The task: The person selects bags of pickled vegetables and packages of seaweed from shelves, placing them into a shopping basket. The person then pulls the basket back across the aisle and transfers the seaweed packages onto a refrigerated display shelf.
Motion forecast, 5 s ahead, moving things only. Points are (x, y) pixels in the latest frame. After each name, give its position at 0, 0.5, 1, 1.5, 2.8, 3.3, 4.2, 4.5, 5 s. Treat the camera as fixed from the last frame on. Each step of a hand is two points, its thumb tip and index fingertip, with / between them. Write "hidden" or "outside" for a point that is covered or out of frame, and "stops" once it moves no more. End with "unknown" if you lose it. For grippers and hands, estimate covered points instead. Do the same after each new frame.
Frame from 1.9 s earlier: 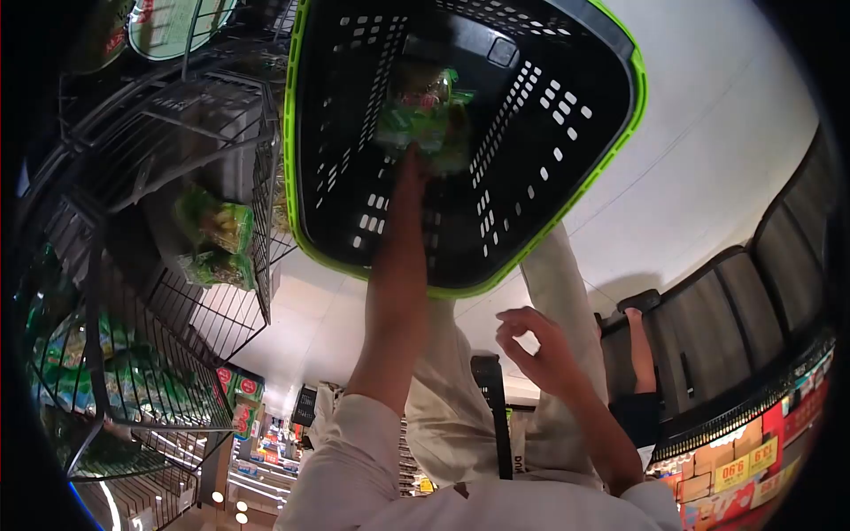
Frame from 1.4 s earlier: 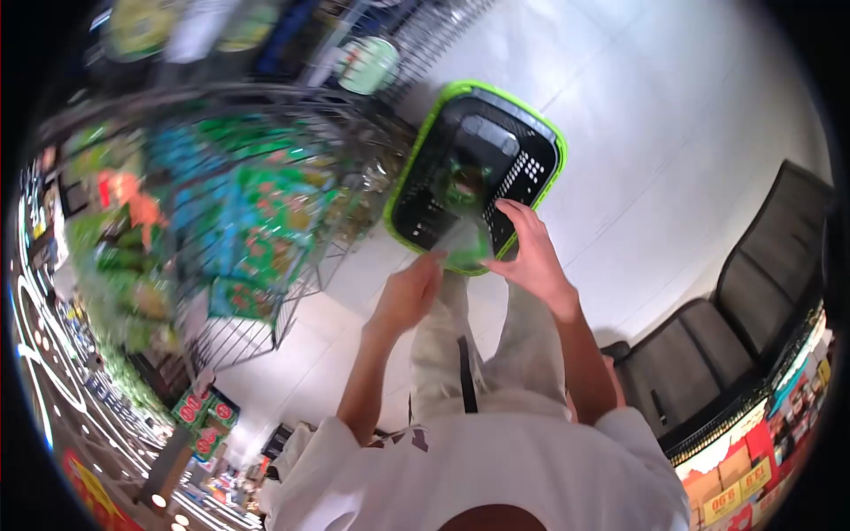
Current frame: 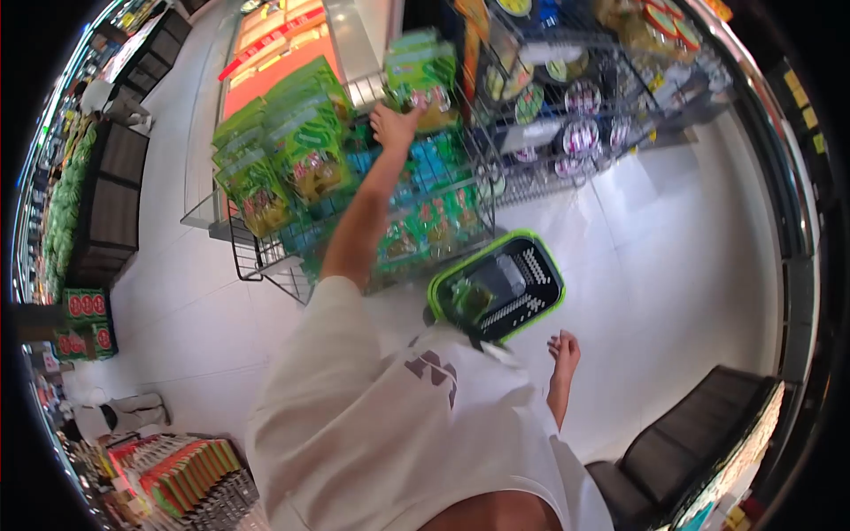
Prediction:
green bag of pickled vegetables: (466, 299) (466, 299) (466, 303) (471, 303) (461, 200) (428, 112) (445, 116) stops
left hand: (425, 108)/(380, 107) (494, 308)/(490, 304) (460, 318)/(459, 311) (469, 313)/(464, 305) (444, 221)/(444, 204) (437, 127)/(394, 120) (490, 230)/(481, 214) (479, 312)/(476, 312) (462, 299)/(457, 300)
right hand: (564, 332)/(559, 333) (523, 337)/(526, 335) (508, 354)/(510, 351) (493, 352)/(494, 350) (530, 206)/(536, 185) (578, 322)/(573, 316) (550, 342)/(546, 339) (538, 348)/(536, 347) (527, 354)/(529, 350)

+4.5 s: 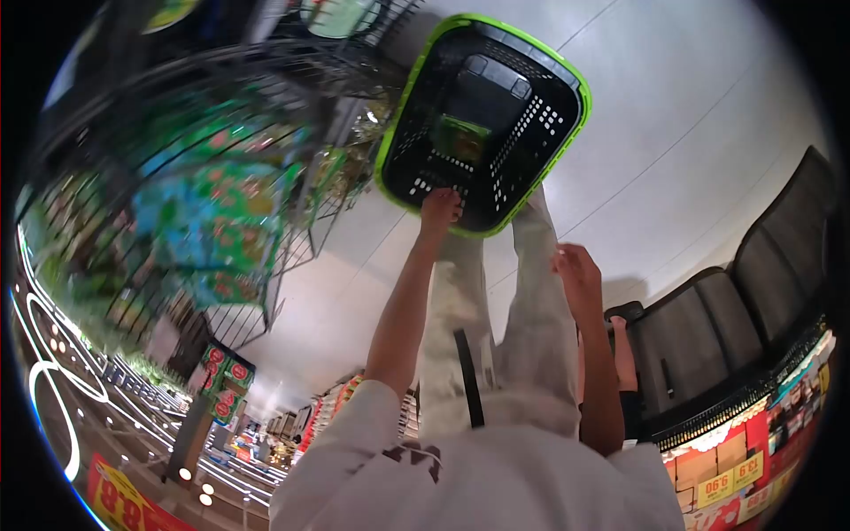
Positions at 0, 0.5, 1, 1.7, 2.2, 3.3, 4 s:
green bag of pickled vegetables: (461, 138) (460, 138) (329, 397) (46, 327) (75, 205) (57, 256) (57, 256)
left hand: (453, 194)/(453, 192) (448, 149)/(442, 152) (239, 435)/(245, 422) (36, 351)/(32, 334) (44, 250)/(50, 234) (520, 291)/(511, 288) unknown
right hand: (560, 258)/(558, 251) (557, 240)/(559, 227) (508, 380)/(514, 356) (476, 476)/(478, 453) (396, 460)/(398, 437) (714, 185)/(710, 182) (736, 108)/(728, 106)

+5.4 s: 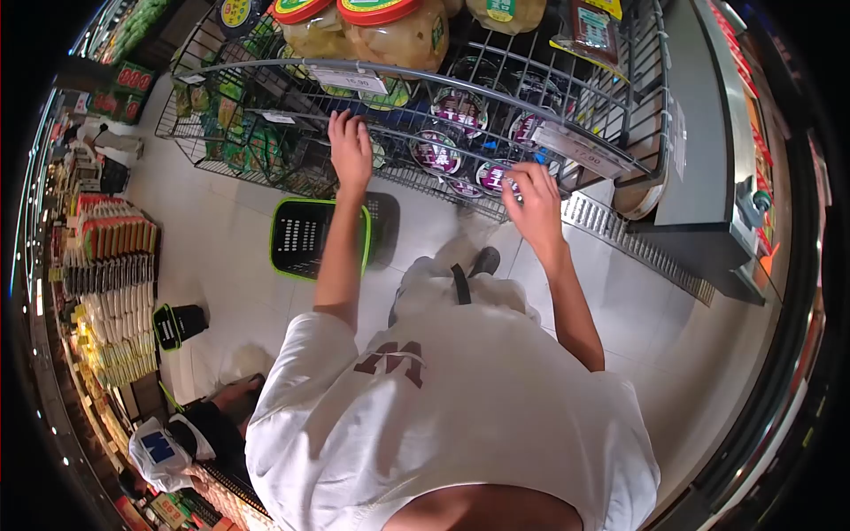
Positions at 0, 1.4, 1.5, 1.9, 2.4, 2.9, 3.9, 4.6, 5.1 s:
round seaweed pack with purple label: (436, 153) (430, 175) (431, 195) (421, 239) (410, 233) (376, 261) (359, 247) stops
round seaweed pack with purple label: (495, 177) (495, 177) (495, 177) (495, 177) (495, 177) (495, 177) (495, 177) (495, 177) (465, 202)
left hand: (363, 126)/(361, 119) (400, 199)/(396, 184) (403, 212)/(389, 199) (354, 233)/(354, 231) (341, 259)/(338, 250) (337, 267)/(340, 273) (385, 277)/(376, 275) (437, 235)/(436, 233) (486, 176)/(487, 162)
right hand: (505, 184)/(512, 177) (500, 163)/(506, 159) (502, 169)/(504, 156) (436, 232)/(432, 219) (393, 226)/(394, 209) (381, 130)/(402, 127) (392, 130)/(408, 130) (442, 136)/(453, 119) (448, 146)/(459, 119)

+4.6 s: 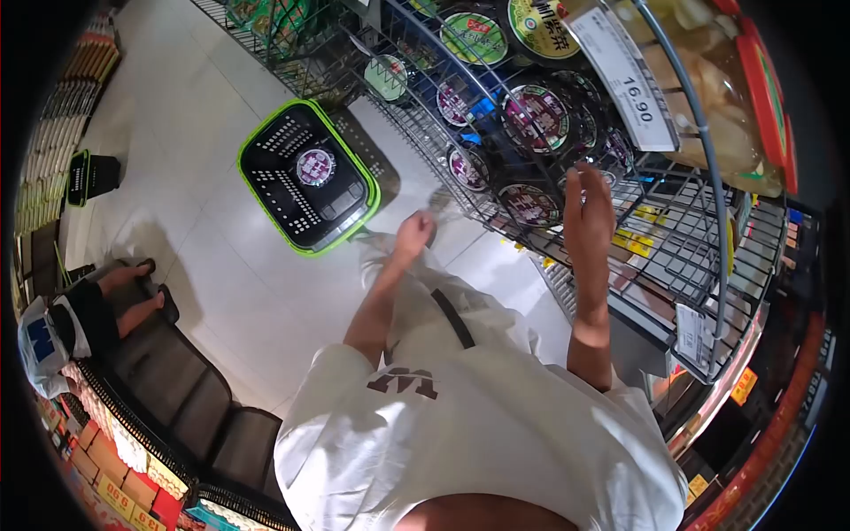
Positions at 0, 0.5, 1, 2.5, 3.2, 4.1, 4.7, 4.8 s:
round seaweed pack with purple label: (529, 204) (492, 222) (437, 247) (392, 171) (368, 190) (320, 173) stops
left hand: (430, 223)/(428, 218) (530, 207)/(538, 193) (420, 263)/(401, 239) (432, 255)/(462, 239) (330, 255)/(334, 247) (330, 196)/(332, 196) (527, 174)/(526, 160) (526, 184)/(525, 170)
right hand: (565, 176)/(583, 164) (567, 194)/(596, 175) (558, 235)/(578, 213) (438, 376)/(436, 358) (516, 192)/(542, 163) (504, 138)/(528, 132) (512, 145)/(543, 152) (514, 146)/(545, 153)

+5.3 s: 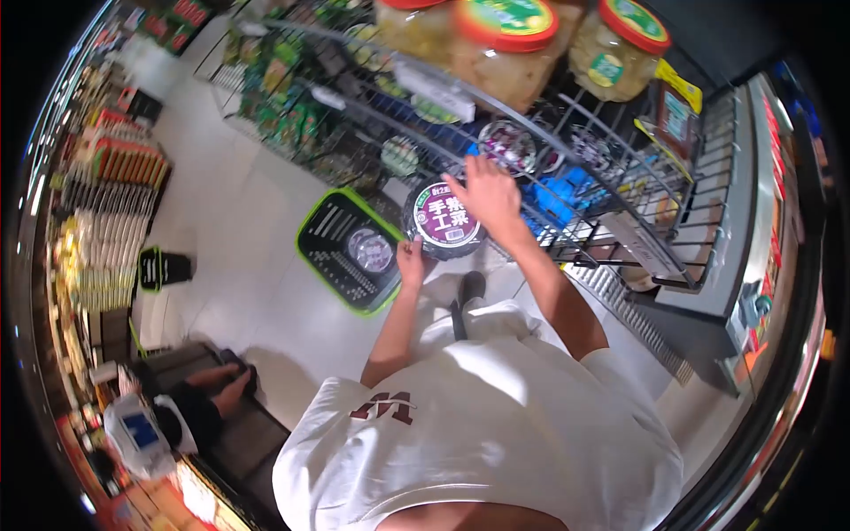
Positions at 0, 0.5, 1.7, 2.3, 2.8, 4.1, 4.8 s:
round seaweed pack with purple label: (445, 216) (410, 238) (401, 240) (383, 265) (375, 254) stops
left hand: (416, 237)/(414, 243) (359, 287)/(363, 281) (333, 266)/(332, 259) (336, 280)/(343, 286) (350, 272)/(356, 275) (484, 187)/(477, 168) (475, 181)/(470, 173)
right hand: (450, 178)/(474, 169) (441, 245)/(444, 220) (425, 236)/(432, 205) (398, 164)/(401, 139) (406, 133)/(420, 124) (407, 154)/(431, 139) (410, 153)/(433, 144)

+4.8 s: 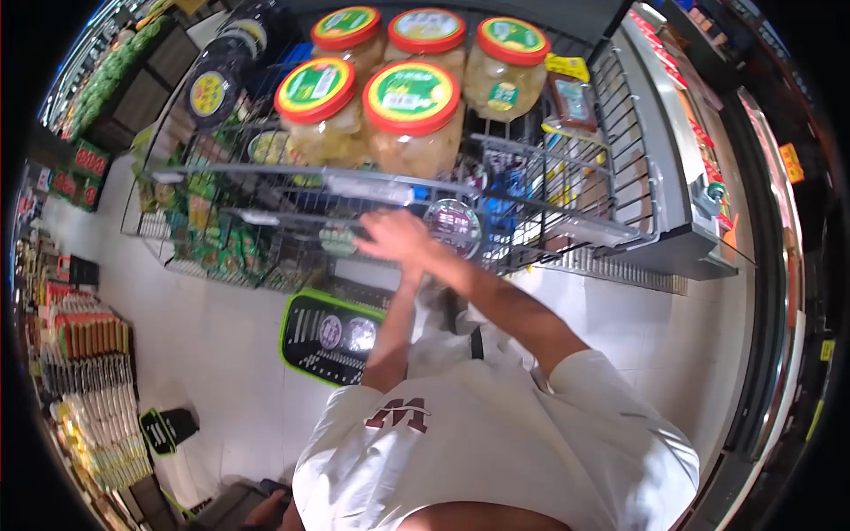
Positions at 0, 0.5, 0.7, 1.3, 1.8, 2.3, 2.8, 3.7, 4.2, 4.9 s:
round seaweed pack with purple label: (452, 228) (331, 337) (312, 341) (291, 355) (297, 343) (310, 357) (356, 371) (361, 348) stops
round seaweed pack with purple label: hidden hidden hidden hidden hidden hidden (391, 221) (391, 221) (399, 242) (412, 279)
left hand: (423, 238)/(413, 232) (311, 378)/(303, 371) (293, 377)/(281, 368) (303, 376)/(315, 361) (287, 390)/(274, 375) (276, 391)/(272, 379) (348, 382)/(350, 393) (388, 300)/(383, 295) (454, 212)/(444, 197) (376, 289)/(377, 288)
right hand: (359, 244)/(374, 226) (354, 300)/(355, 280) (334, 332)/(331, 309) (314, 429)/(298, 419) (314, 344)/(319, 306) (327, 342)/(326, 318) (353, 243)/(374, 221) (414, 250)/(422, 220) (467, 247)/(485, 227) (465, 247)/(483, 231)

